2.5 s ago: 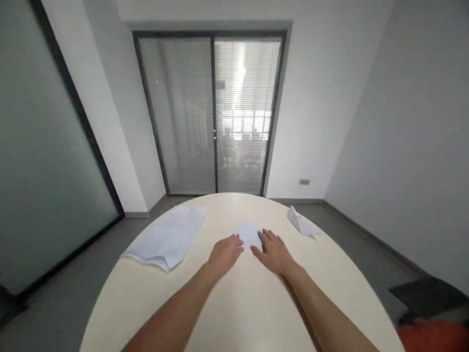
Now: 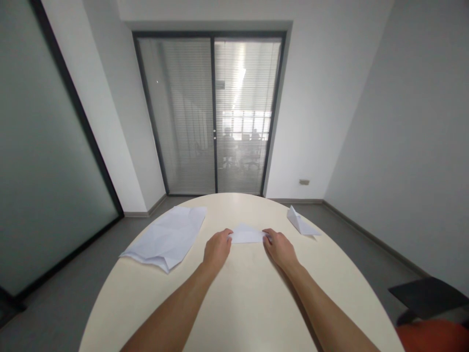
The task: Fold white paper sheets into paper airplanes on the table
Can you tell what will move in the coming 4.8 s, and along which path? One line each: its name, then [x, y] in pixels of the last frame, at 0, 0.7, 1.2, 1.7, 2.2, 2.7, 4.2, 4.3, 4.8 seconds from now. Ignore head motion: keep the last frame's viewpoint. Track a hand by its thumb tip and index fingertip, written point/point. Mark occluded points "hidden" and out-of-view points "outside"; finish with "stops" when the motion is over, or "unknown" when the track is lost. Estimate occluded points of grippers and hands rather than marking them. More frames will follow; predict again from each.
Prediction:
left hand: [230, 238]/[232, 234] [227, 239]/[230, 233] [224, 239]/[228, 230] [227, 243]/[238, 239] [240, 252]/[244, 237] [244, 253]/[245, 239] [244, 252]/[247, 241] [244, 252]/[247, 241] [242, 249]/[244, 242]
right hand: [267, 237]/[264, 232] [268, 236]/[267, 231] [269, 237]/[268, 229] [262, 241]/[254, 237] [244, 256]/[240, 238] [249, 249]/[255, 233] [253, 244]/[256, 232] [253, 245]/[256, 232] [253, 246]/[253, 234]

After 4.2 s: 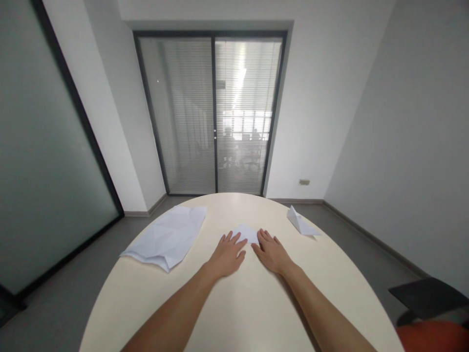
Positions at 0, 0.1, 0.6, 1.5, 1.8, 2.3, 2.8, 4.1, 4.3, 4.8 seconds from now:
left hand: [244, 252]/[247, 241] [244, 252]/[247, 241] [242, 249]/[245, 242] [237, 242]/[242, 240] [233, 238]/[236, 239] [230, 236]/[237, 231] [229, 234]/[233, 225] [226, 236]/[231, 231] [226, 235]/[231, 232] [229, 236]/[238, 231]
right hand: [253, 244]/[257, 232] [253, 245]/[256, 232] [253, 246]/[253, 234] [254, 239]/[252, 239] [256, 238]/[253, 233] [259, 236]/[256, 229] [259, 232]/[256, 225] [249, 244]/[243, 238] [248, 246]/[243, 240] [245, 254]/[242, 239]

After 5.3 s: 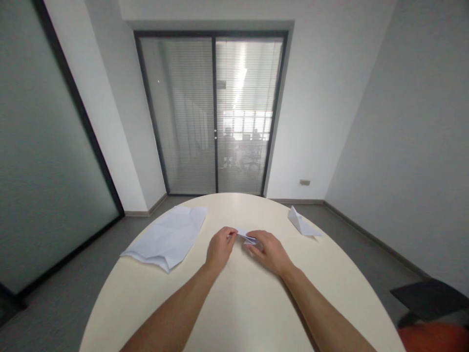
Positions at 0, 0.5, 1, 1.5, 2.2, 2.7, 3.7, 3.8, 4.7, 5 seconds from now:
small folded white paper: [245, 237] [247, 236] [248, 235] [247, 234] [243, 240] [245, 240] [252, 256] [252, 257] [252, 251] [250, 249]
left hand: [235, 234]/[238, 233] [237, 233]/[238, 234] [238, 235]/[240, 235] [237, 234]/[238, 234] [239, 244]/[243, 238] [243, 252]/[247, 241] [251, 268]/[256, 256] [251, 269]/[256, 256] [248, 257]/[254, 252] [246, 253]/[251, 249]
right hand: [248, 246]/[247, 237] [254, 239]/[250, 236] [254, 238]/[251, 232] [255, 236]/[251, 235] [246, 253]/[240, 253] [248, 249]/[245, 253] [259, 248]/[246, 239] [259, 247]/[247, 239] [255, 243]/[250, 236] [255, 243]/[251, 236]

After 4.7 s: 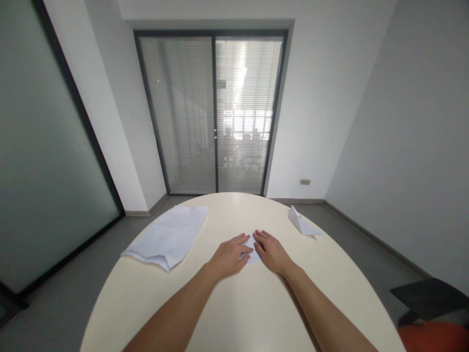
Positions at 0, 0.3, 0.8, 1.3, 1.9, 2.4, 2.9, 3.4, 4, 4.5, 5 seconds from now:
small folded white paper: [252, 250] [251, 248] [252, 247] [252, 247] [249, 242] [246, 238] [246, 237] [246, 236] [247, 236] [246, 240] [247, 245]
left hand: [248, 256]/[254, 252] [246, 252]/[251, 248] [249, 259]/[253, 253] [252, 260]/[253, 252] [246, 251]/[250, 244] [244, 249]/[247, 244] [242, 245]/[244, 243] [242, 247]/[243, 242] [245, 245]/[244, 247] [245, 242]/[243, 245] [238, 238]/[238, 240]
right hand: [256, 243]/[250, 236] [255, 243]/[251, 236] [255, 243]/[250, 236] [256, 243]/[250, 237] [255, 244]/[248, 239] [253, 246]/[247, 239] [252, 252]/[247, 238] [253, 246]/[247, 239] [259, 241]/[251, 236] [251, 245]/[245, 246] [255, 239]/[252, 242]

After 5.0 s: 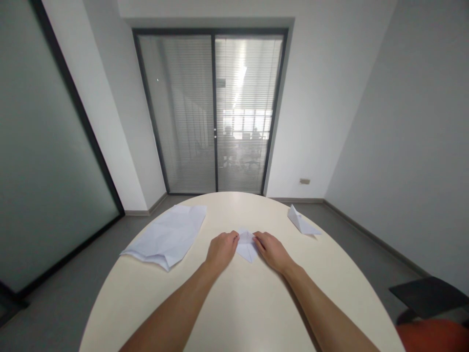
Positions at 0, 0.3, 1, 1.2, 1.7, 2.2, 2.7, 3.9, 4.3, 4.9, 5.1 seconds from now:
small folded white paper: [246, 243] [246, 244] [246, 244] [245, 244] [246, 245] [248, 248] [251, 250] [250, 248] [248, 246] [251, 234] [251, 235]
left hand: [237, 237]/[237, 239] [236, 238]/[236, 237] [234, 241]/[237, 230] [234, 241]/[237, 230] [235, 243]/[242, 242] [240, 242]/[241, 245] [241, 246]/[244, 248] [240, 245]/[246, 230] [238, 237]/[240, 236] [235, 235]/[238, 233] [236, 236]/[239, 231]
right hand: [254, 238]/[252, 241] [257, 238]/[252, 235] [260, 244]/[248, 229] [260, 243]/[248, 236] [257, 243]/[248, 239] [257, 241]/[251, 237] [260, 238]/[259, 238] [257, 232]/[255, 230] [253, 236]/[252, 226] [255, 238]/[253, 225] [259, 239]/[252, 235]

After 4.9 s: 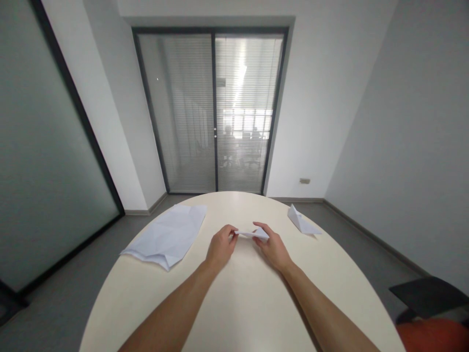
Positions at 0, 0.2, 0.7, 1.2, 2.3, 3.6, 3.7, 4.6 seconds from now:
left hand: [235, 234]/[238, 232] [236, 236]/[239, 230] [230, 241]/[236, 238] [232, 244]/[240, 239] [241, 246]/[249, 244] [236, 239]/[239, 236] stops
right hand: [255, 237]/[253, 224] [259, 238]/[252, 234] [262, 247]/[249, 237] [262, 246]/[253, 241] [259, 246]/[249, 240] [257, 242]/[251, 230] [257, 242]/[251, 228] [256, 244]/[246, 238]

